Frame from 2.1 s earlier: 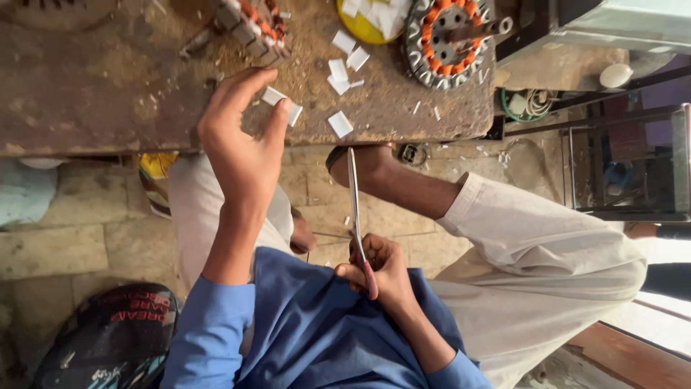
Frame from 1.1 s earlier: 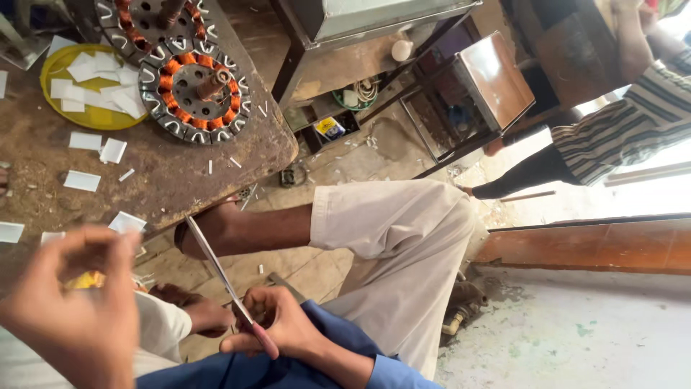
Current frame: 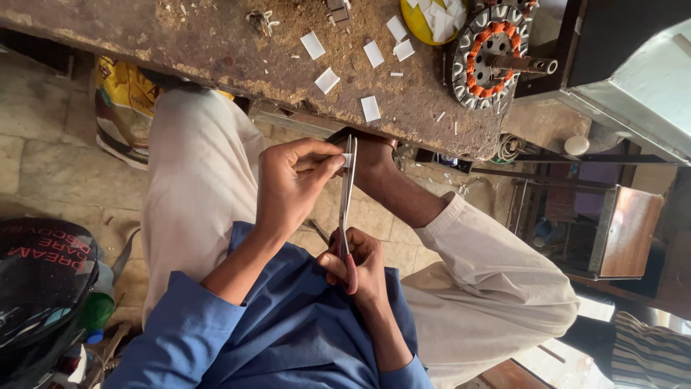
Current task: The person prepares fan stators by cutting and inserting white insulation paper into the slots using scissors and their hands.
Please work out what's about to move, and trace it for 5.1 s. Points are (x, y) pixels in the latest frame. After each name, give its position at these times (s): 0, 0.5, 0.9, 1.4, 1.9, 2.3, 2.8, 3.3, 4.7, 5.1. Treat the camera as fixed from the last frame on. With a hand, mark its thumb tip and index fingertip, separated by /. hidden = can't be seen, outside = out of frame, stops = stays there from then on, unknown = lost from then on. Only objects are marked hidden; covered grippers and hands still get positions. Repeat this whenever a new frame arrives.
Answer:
red-handled scissors: (343, 221) (350, 228) (356, 224) (351, 223) (355, 222) (367, 219) (362, 215) (360, 219) (338, 237) (324, 244)
white insulation paper piece: (347, 160) (364, 160) (365, 170) (362, 173) (364, 181) (342, 127) hidden hidden (321, 57) (321, 57)
white insulation paper piece: (374, 53) (374, 53) (374, 53) (374, 53) (374, 53) (374, 53) (374, 53) (377, 64) (298, 159) (311, 175)
left hand: (341, 159)/(342, 153) (361, 154)/(358, 146) (359, 168)/(357, 155) (355, 172)/(354, 163) (357, 179)/(356, 171) (337, 131)/(338, 119) (375, 68)/(382, 41) (373, 65)/(377, 52) (298, 163)/(305, 154) (316, 177)/(318, 173)
right hand: (318, 257)/(333, 255) (322, 265)/(341, 260) (335, 269)/(342, 259) (330, 263)/(339, 257) (331, 261)/(342, 254) (338, 253)/(350, 252) (335, 247)/(348, 246) (340, 240)/(344, 251) (333, 251)/(329, 268) (313, 283)/(316, 274)

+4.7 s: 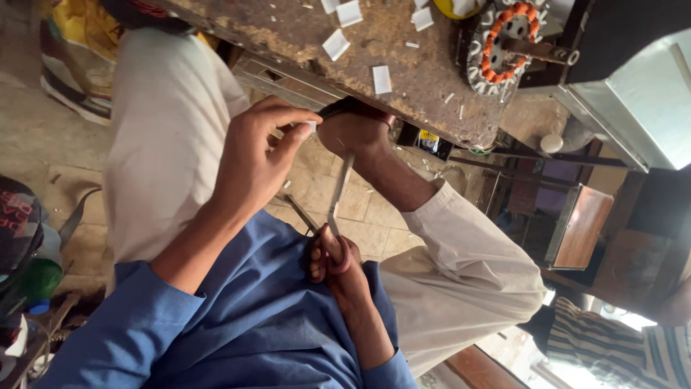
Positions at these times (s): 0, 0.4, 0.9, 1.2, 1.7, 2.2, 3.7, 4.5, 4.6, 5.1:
red-handled scissors: (331, 214) (319, 219) (324, 217) (323, 215) (323, 215) (324, 216) (341, 203) (342, 201) (341, 201) (310, 211)
white insulation paper piece: (311, 125) (320, 144) (326, 149) (325, 148) (325, 151) (327, 150) hidden (340, 18) stops
white insulation paper piece: hidden hidden hidden hidden hidden hidden hidden outside outside (329, 125)
left hand: (310, 130)/(319, 121) (325, 148)/(327, 143) (324, 148)/(326, 142) (324, 147)/(325, 142) (324, 150)/(325, 145) (325, 152)/(327, 147) (422, 22)/outside (413, 20)/(427, 1) (421, 26)/(431, 13) (320, 121)/(325, 110)
right hand: (326, 228)/(318, 245) (307, 259)/(307, 250) (305, 253)/(312, 245) (303, 252)/(313, 245) (303, 252)/(313, 245) (302, 253)/(315, 250) (334, 217)/(327, 233) (334, 212)/(326, 231) (335, 211)/(326, 230) (291, 259)/(303, 249)

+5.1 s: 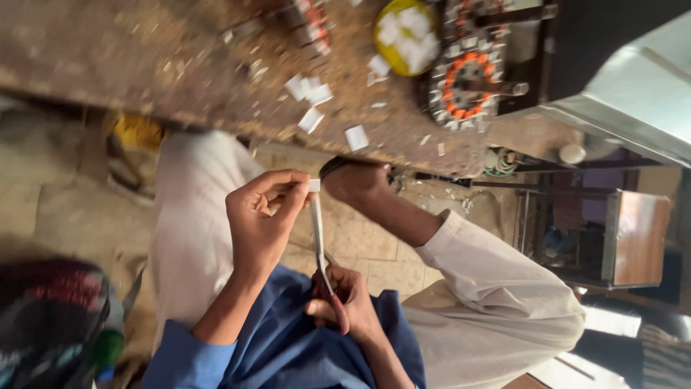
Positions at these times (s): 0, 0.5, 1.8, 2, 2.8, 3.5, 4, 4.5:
red-handled scissors: (321, 257) (311, 264) (333, 257) (345, 260) (396, 249) (347, 255) (332, 258) (324, 262)
white insulation paper piece: (314, 185) (291, 205) (308, 182) hidden hidden (321, 78) stops
white insulation paper piece: (379, 66) (379, 66) (379, 66) (379, 66) (374, 70) (318, 194) (300, 189) (301, 197)
left hand: (306, 182)/(309, 173) (284, 209)/(286, 202) (300, 184)/(300, 175) (326, 119)/(331, 101) (386, 76)/(376, 61) (329, 198)/(328, 195) (307, 190)/(307, 186) (305, 202)/(300, 200)
right hand: (307, 304)/(320, 293) (300, 310)/(310, 295) (311, 295)/(328, 291) (322, 291)/(340, 291) (362, 272)/(370, 272) (328, 295)/(339, 289) (313, 298)/(325, 290) (310, 306)/(323, 297)

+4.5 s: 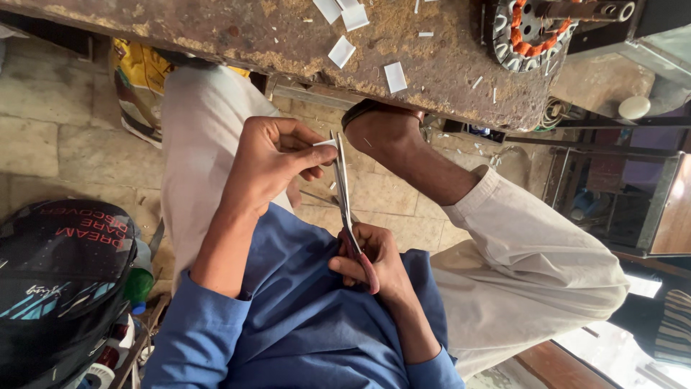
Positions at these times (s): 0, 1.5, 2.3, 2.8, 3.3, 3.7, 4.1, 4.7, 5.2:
red-handled scissors: (347, 218) (348, 220) (356, 214) (388, 209) (372, 206) (383, 209) (357, 210) (343, 212) (345, 217)
white insulation paper piece: (326, 145) (336, 151) (335, 150) (326, 23) stops
white insulation paper piece: hidden hidden hidden hidden hidden (477, 20) (355, 145) (336, 143) (342, 145)
left hand: (332, 151)/(326, 148) (335, 154)/(337, 152) (338, 152)/(340, 144) (386, 54)/(385, 21) outside (460, 30)/(460, 30) (358, 147)/(361, 140) (339, 145)/(336, 145) (341, 147)/(339, 145)
right hand: (330, 262)/(344, 254) (330, 260)/(345, 253) (333, 257)/(345, 250) (365, 244)/(360, 241) (363, 221)/(355, 233) (353, 246)/(359, 239) (337, 259)/(337, 245) (320, 257)/(331, 245) (320, 257)/(333, 247)

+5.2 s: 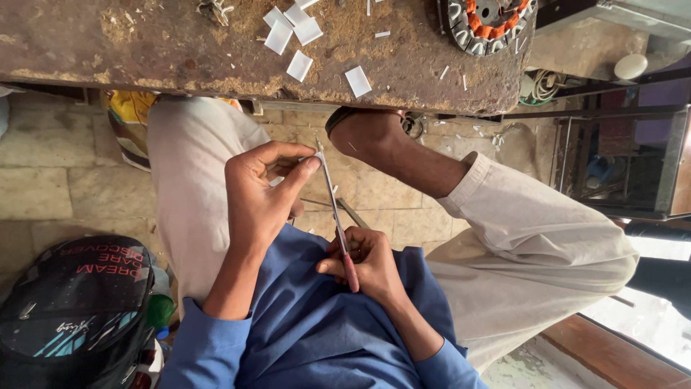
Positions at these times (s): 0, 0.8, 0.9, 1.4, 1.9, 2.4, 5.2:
red-handled scissors: (338, 224) (338, 224) (338, 220) (339, 214) (341, 210) (348, 211) (347, 186)
left hand: (316, 160)/(314, 158) (317, 160)/(314, 159) (317, 160)/(314, 159) (321, 166)/(320, 163) (320, 169)/(322, 161) (318, 175)/(320, 150) outside
right hand: (319, 267)/(331, 254) (320, 267)/(334, 257) (322, 265)/(336, 257) (325, 267)/(336, 259) (327, 261)/(339, 255) (334, 257)/(341, 255) (309, 192)/(313, 207)

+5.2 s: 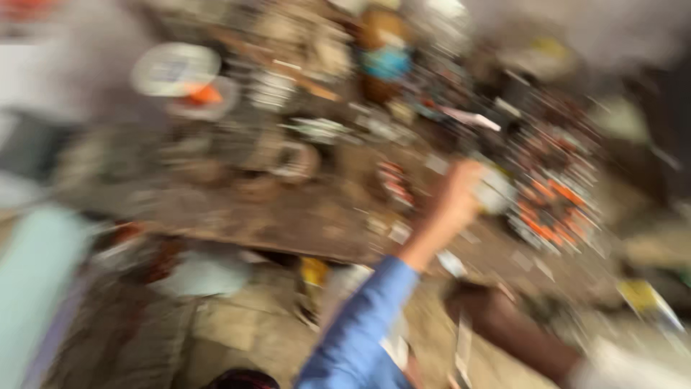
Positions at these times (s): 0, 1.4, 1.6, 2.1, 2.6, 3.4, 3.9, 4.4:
red-handled scissors: (462, 362) outside outside outside stops
white insulation paper piece: hidden (456, 305) (414, 319) (409, 328) (413, 332) stops
left hand: (469, 195)/(481, 168) (458, 311)/(461, 293) (418, 324)/(419, 313) (409, 330)/(411, 328) (413, 335)/(415, 329) (416, 336)/(418, 333) stops
right hand: (429, 357)/(430, 374) outside outside outside outside stops

